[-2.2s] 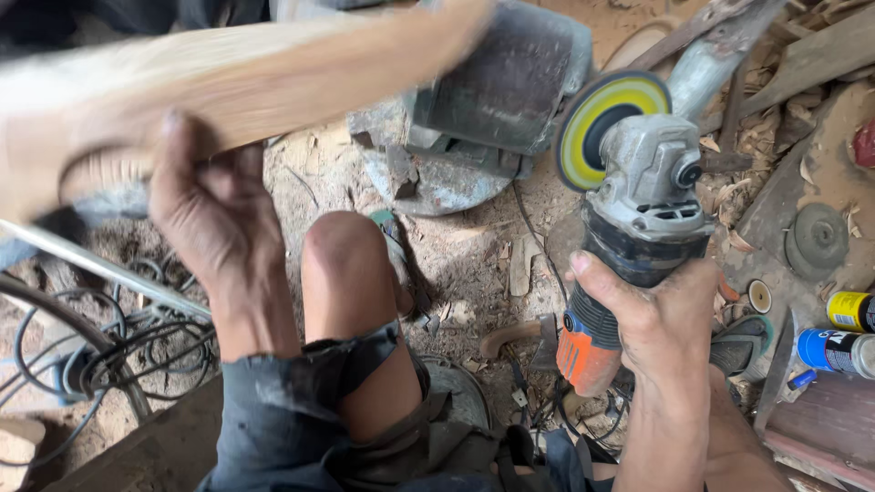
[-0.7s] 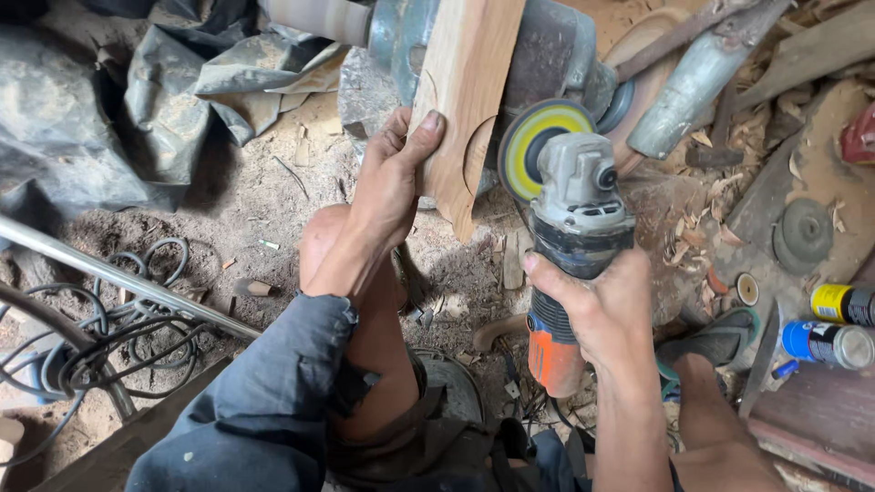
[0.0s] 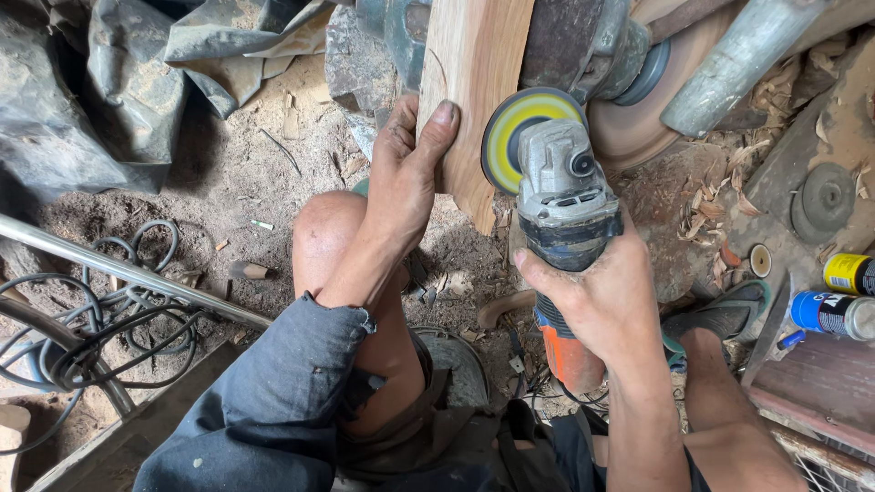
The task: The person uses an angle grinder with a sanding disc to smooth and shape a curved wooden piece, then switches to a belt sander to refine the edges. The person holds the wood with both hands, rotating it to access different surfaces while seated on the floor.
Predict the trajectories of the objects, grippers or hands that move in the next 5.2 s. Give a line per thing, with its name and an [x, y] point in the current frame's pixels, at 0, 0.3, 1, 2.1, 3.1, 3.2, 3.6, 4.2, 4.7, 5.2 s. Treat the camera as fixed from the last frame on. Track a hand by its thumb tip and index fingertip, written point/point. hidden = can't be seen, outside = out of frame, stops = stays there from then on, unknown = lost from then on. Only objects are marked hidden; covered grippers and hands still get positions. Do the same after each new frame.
curved wooden piece: [481, 27] [479, 30] [481, 33] [478, 32] [480, 33] [480, 32] [473, 34] [473, 36] [465, 21] [356, 27]
angle grinder with yellow sanding disc: [566, 232] [566, 232] [570, 230] [589, 228] [571, 231] [571, 230] [572, 234] [578, 235] [612, 242] [590, 258]
left hand: [444, 109]/[456, 94] [448, 112]/[456, 103] [448, 113]/[459, 103] [444, 107]/[454, 96] [450, 112]/[458, 106] [448, 110]/[456, 102] [445, 104]/[453, 99] [441, 99]/[450, 93] [404, 90]/[406, 54] [368, 115]/[343, 64]
right hand: [520, 255]/[550, 211] [522, 258]/[551, 214] [523, 254]/[556, 214] [538, 252]/[570, 209] [526, 256]/[564, 211] [530, 256]/[568, 212] [530, 256]/[572, 206] [532, 259]/[569, 203] [559, 266]/[578, 231] [542, 284]/[560, 247]

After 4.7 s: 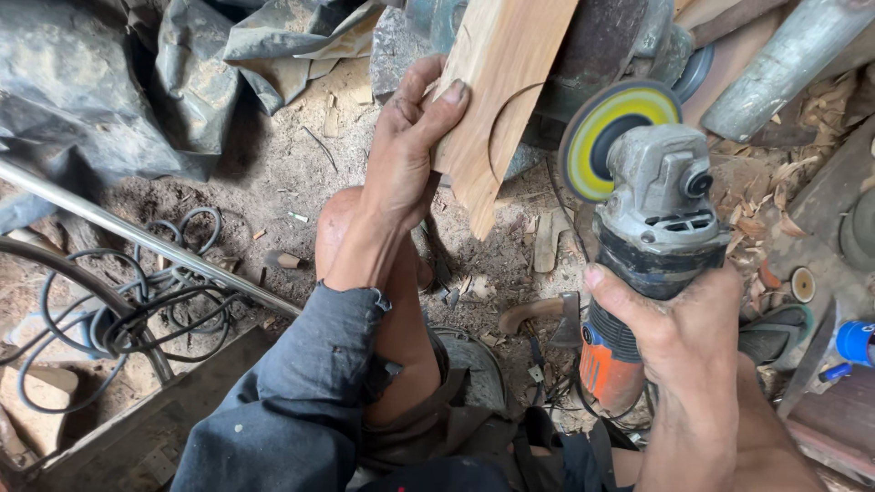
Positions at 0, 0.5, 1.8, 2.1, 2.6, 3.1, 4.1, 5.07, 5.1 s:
curved wooden piece: [522, 34] [419, 37] [465, 28] [468, 30] [473, 32] [472, 30] [473, 39] [425, 130] [423, 132]
angle grinder with yellow sanding disc: [654, 256] [630, 269] [517, 274] [534, 261] [515, 275] [517, 276] [530, 259] [556, 255] [540, 259]
left hand: [459, 96]/[462, 64] [422, 119]/[402, 70] [375, 134]/[386, 58] [380, 138]/[393, 56] [383, 141]/[395, 61] [376, 132]/[388, 53] [360, 113]/[396, 71] [308, 222]/[330, 152] [305, 224]/[326, 153]
right hand: [597, 275]/[619, 242] [578, 292]/[599, 257] [475, 307]/[500, 254] [487, 295]/[508, 251] [475, 308]/[499, 248] [477, 313]/[492, 262] [481, 294]/[506, 231] [508, 293]/[520, 248] [496, 300]/[506, 251]

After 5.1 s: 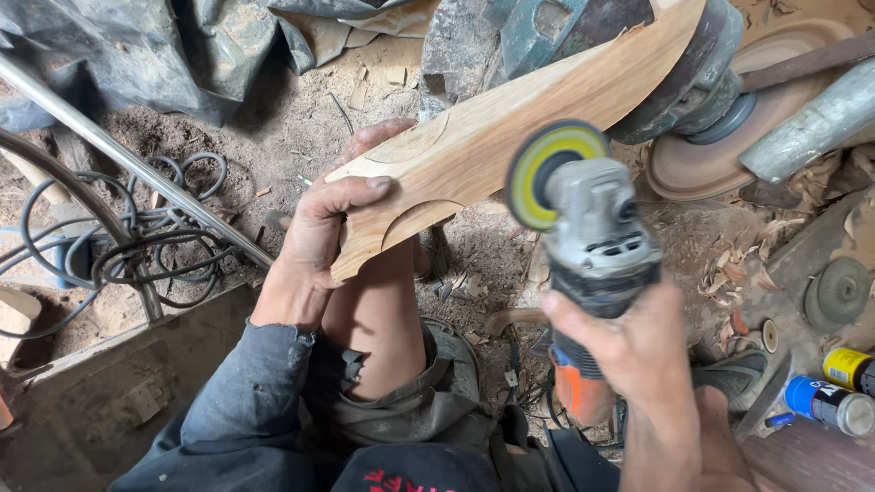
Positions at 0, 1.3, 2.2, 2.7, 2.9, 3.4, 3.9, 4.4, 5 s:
curved wooden piece: [520, 126] [508, 145] [501, 153] [495, 170] [504, 171] [483, 169] [476, 163] [441, 151] [427, 120]
angle grinder with yellow sanding disc: [602, 271] [636, 231] [614, 252] [603, 246] [637, 233] [702, 269] [591, 283] [639, 265] [620, 223]
left hand: [387, 188]/[408, 125] [371, 217]/[387, 156] [369, 237]/[385, 180] [370, 246]/[389, 184] [372, 246]/[394, 188] [339, 223]/[351, 171] [327, 222]/[343, 168] [302, 183]/[305, 145] [287, 112]/[291, 87]
right hand: [551, 302]/[566, 258] [584, 248]/[594, 228] [565, 283]/[577, 245] [562, 272]/[577, 230] [589, 257]/[595, 226] [649, 282]/[662, 257] [551, 308]/[569, 269] [593, 291]/[609, 265] [571, 248]/[602, 212]

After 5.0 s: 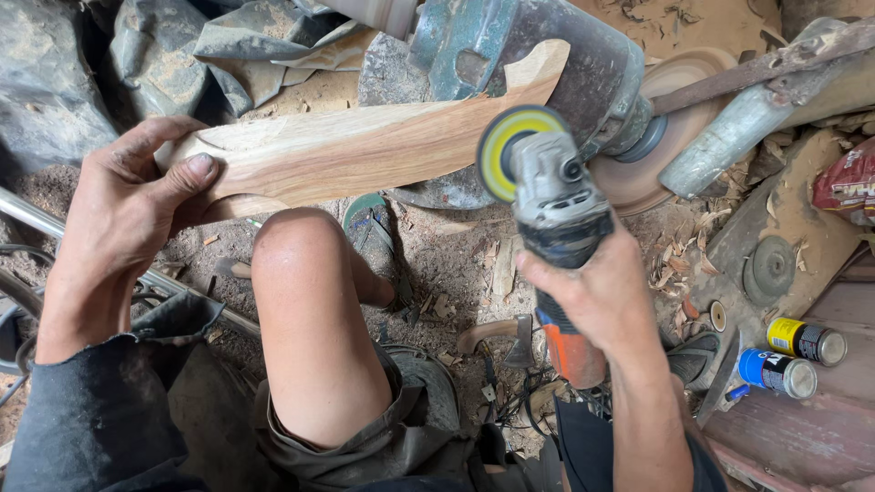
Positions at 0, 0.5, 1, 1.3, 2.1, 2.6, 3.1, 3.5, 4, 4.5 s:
curved wooden piece: [362, 148] [366, 139] [360, 101] [341, 83] [322, 50] [312, 160] [366, 182] [409, 189] [419, 328] [632, 268]
angle grinder with yellow sanding disc: [563, 230] [534, 238] [620, 207] [602, 196] [605, 143] [680, 229] [708, 450] [695, 451] [710, 471] [765, 486]
left hand: [208, 157]/[211, 130] [206, 135]/[210, 108] [203, 64]/[207, 34] [188, 15]/outside outside [135, 44]/[151, 60] [332, 276]/[318, 248] [412, 350]/[401, 322] [469, 372]/[459, 343] [617, 315]/[602, 316]
right hand: [521, 260]/[545, 220] [504, 267]/[537, 221] [570, 235]/[595, 193] [558, 227]/[585, 185] [558, 175]/[577, 146] [626, 257]/[681, 191] [686, 454]/[681, 424] [683, 446]/[675, 428] [710, 464]/[698, 447] [766, 474]/[755, 457]

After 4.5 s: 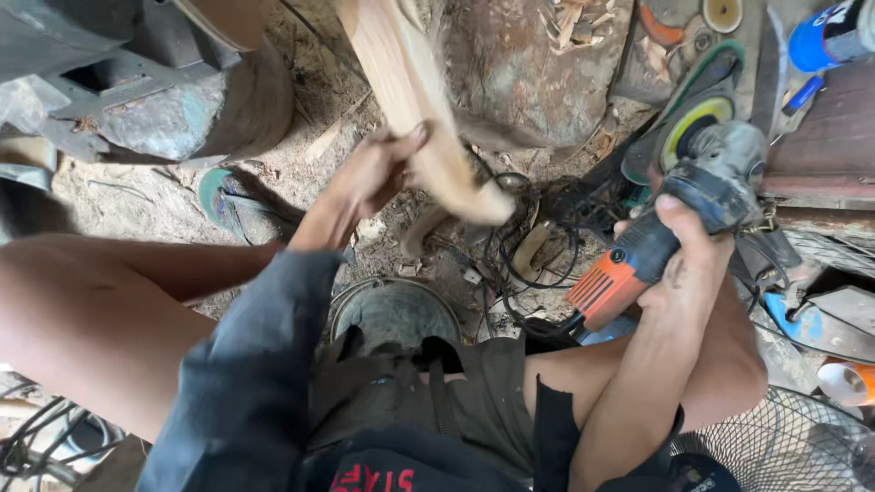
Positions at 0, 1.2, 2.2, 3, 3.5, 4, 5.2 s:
curved wooden piece: [394, 61] [383, 38] [392, 35] [380, 38] [470, 75] [444, 71] [440, 76]
angle grinder with yellow sanding disc: [684, 212] [526, 154] [548, 141] [528, 160] [558, 169] [480, 180] [448, 184]
left hand: [416, 133]/[423, 141] [406, 55]/[404, 67] [409, 48]/[399, 56] [408, 66]/[407, 74] [403, 86]/[401, 77] [365, 165]/[374, 150] [365, 160]/[373, 153]
right hand: [670, 199]/[670, 179] [501, 169]/[519, 148] [521, 156]/[528, 148] [501, 172]/[511, 159] [536, 176]/[541, 168] [452, 200]/[460, 189] [425, 208]/[430, 188]

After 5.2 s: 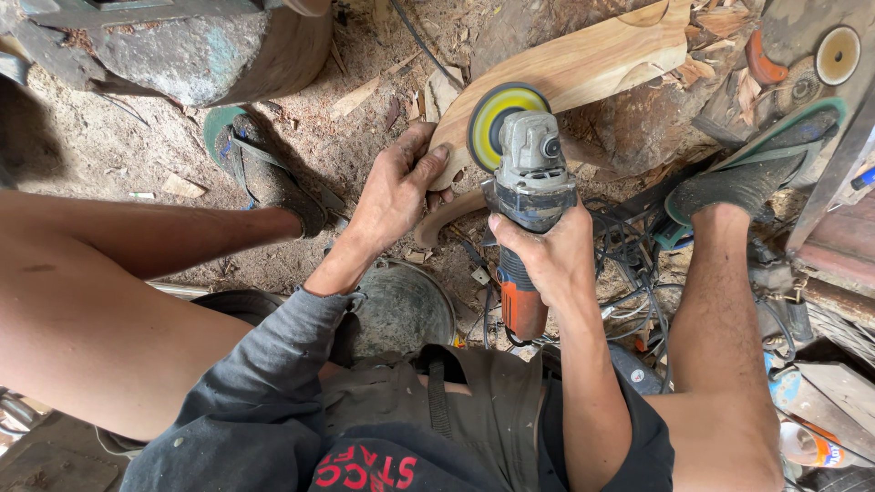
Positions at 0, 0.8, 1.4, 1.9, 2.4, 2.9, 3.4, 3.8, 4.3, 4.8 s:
curved wooden piece: [561, 71] [561, 71] [566, 70] [568, 67] [572, 71] [577, 86] [566, 18] [564, 12] [584, 26] [592, 28]
angle grinder with yellow sanding disc: [530, 202] [530, 204] [538, 203] [558, 198] [539, 204] [654, 203] [665, 215] [643, 181] [623, 148] [615, 146]
left hand: [443, 148]/[451, 137] [444, 148]/[451, 135] [445, 149]/[453, 138] [446, 152]/[453, 139] [449, 149]/[455, 139] [476, 137]/[476, 135] [520, 102]/[532, 78] [540, 73]/[550, 55] [536, 72]/[549, 60] [540, 73]/[552, 62]
right hand: [497, 223]/[507, 198] [495, 225]/[505, 206] [505, 222]/[514, 200] [517, 214]/[528, 200] [507, 220]/[514, 205] [619, 204]/[625, 196] [630, 218]/[636, 204] [603, 184]/[616, 169] [584, 159]/[596, 143] [579, 157]/[587, 143]

